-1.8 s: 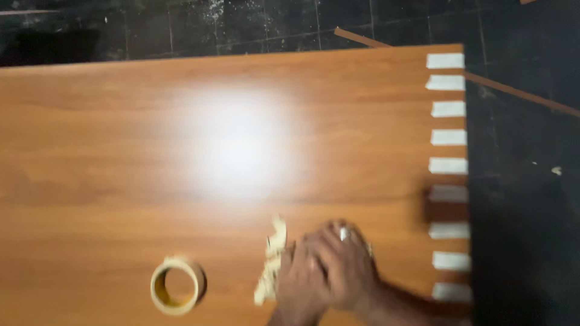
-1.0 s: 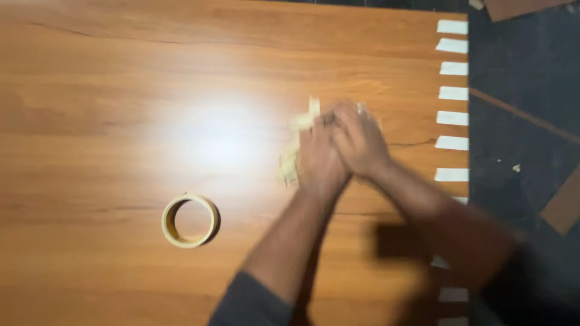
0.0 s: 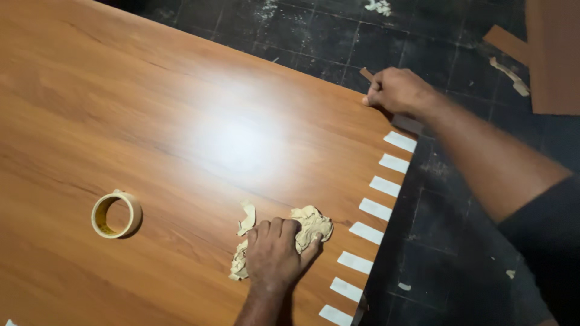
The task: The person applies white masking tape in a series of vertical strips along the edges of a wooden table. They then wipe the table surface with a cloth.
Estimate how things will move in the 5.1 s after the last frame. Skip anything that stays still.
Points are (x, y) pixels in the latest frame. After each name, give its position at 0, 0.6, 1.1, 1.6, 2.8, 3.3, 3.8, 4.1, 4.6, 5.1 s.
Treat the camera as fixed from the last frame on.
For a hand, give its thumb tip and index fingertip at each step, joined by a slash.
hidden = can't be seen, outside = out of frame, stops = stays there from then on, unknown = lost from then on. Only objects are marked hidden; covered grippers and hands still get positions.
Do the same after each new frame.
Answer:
crumpled cream wiping wad: (283, 238) (285, 223) (326, 141) (335, 118) (309, 104) (308, 105) (219, 91) (237, 90) (260, 89) (201, 80)
left hand: (318, 237)/(295, 231) (318, 209)/(294, 207) (361, 126)/(337, 133) (326, 117)/(324, 117) (288, 112)/(285, 91) (289, 116)/(286, 94) (205, 95)/(204, 76) (219, 100)/(216, 78) (275, 86)/(273, 87) (220, 61)/(214, 68)
right hand: (364, 100)/(374, 98) (345, 104)/(354, 87) (347, 87)/(338, 88) (323, 111)/(316, 114) (293, 101)/(290, 104) (294, 106)/(291, 107) (198, 84)/(203, 89) (218, 90)/(221, 88) (250, 86)/(239, 88) (194, 78)/(184, 80)

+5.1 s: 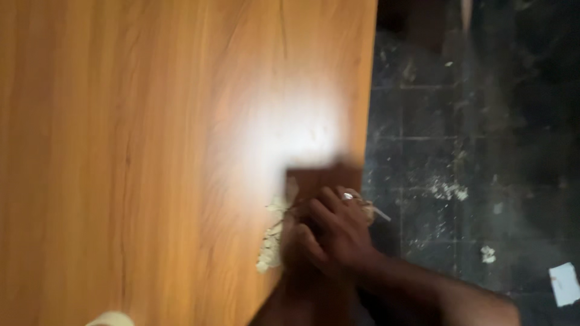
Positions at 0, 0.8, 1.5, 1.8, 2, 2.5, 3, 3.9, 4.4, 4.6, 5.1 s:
crumpled cream wiping wad: (310, 224) (310, 268) (316, 205) (296, 138) (291, 83) (294, 278) (290, 198) (281, 152) (254, 96) (266, 69) (280, 243)
left hand: (346, 239)/(340, 218) (301, 253)/(309, 238) (313, 199)/(320, 185) (284, 119)/(299, 110) (292, 76)/(307, 76) (279, 233)/(305, 223) (284, 184)/(310, 169) (296, 151)/(297, 155) (277, 90)/(268, 80) (281, 57)/(274, 51) (293, 249)/(287, 233)
right hand: (304, 233)/(299, 215) (295, 286)/(296, 269) (308, 196)/(297, 179) (292, 132)/(286, 122) (280, 72)/(281, 71) (279, 286)/(274, 273) (292, 203)/(278, 187) (286, 144)/(268, 127) (258, 82)/(249, 70) (257, 50)/(251, 46) (273, 251)/(262, 235)

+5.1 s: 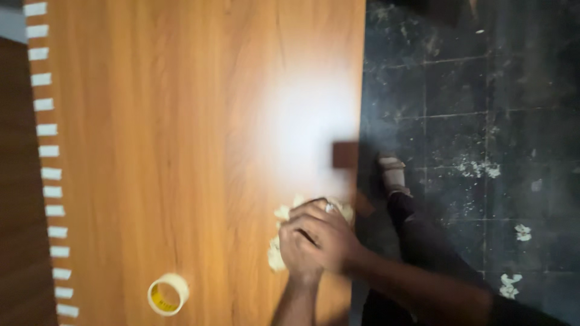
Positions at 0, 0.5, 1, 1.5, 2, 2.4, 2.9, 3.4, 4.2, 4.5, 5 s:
crumpled cream wiping wad: (308, 231) (307, 226) (308, 53) (321, 79) (301, 265) (280, 214) (247, 116) (280, 69) (99, 257) (96, 136) outside
left hand: (321, 235)/(315, 221) (328, 211)/(321, 209) (325, 30)/(317, 34) (342, 72)/(331, 70) (286, 197)/(281, 197) (278, 182)/(285, 174) (287, 117)/(289, 104) (290, 80)/(286, 75) (105, 217)/(106, 217) (95, 114)/(94, 114) outside
right hand: (302, 238)/(291, 224) (356, 134)/(353, 138) (357, 204)/(350, 200) (353, 165)/(349, 169) (289, 303)/(272, 269) (274, 218)/(263, 205) (228, 105)/(226, 93) (269, 55)/(265, 53) (294, 102)/(273, 67) (304, 137)/(294, 117) (282, 110)/(280, 98)

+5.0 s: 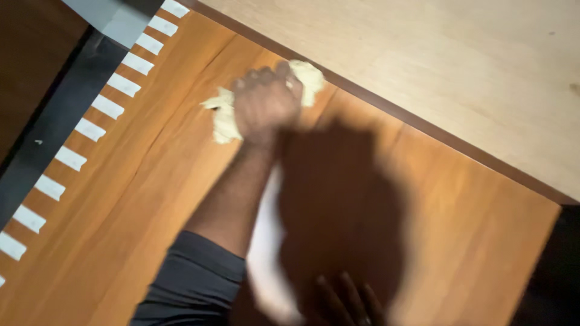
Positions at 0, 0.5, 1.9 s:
crumpled cream wiping wad: (266, 100) (380, 277) outside
left hand: (302, 75)/(292, 74) (392, 273)/(381, 254) outside
right hand: (316, 319)/(318, 300) (309, 302)/(307, 273) outside

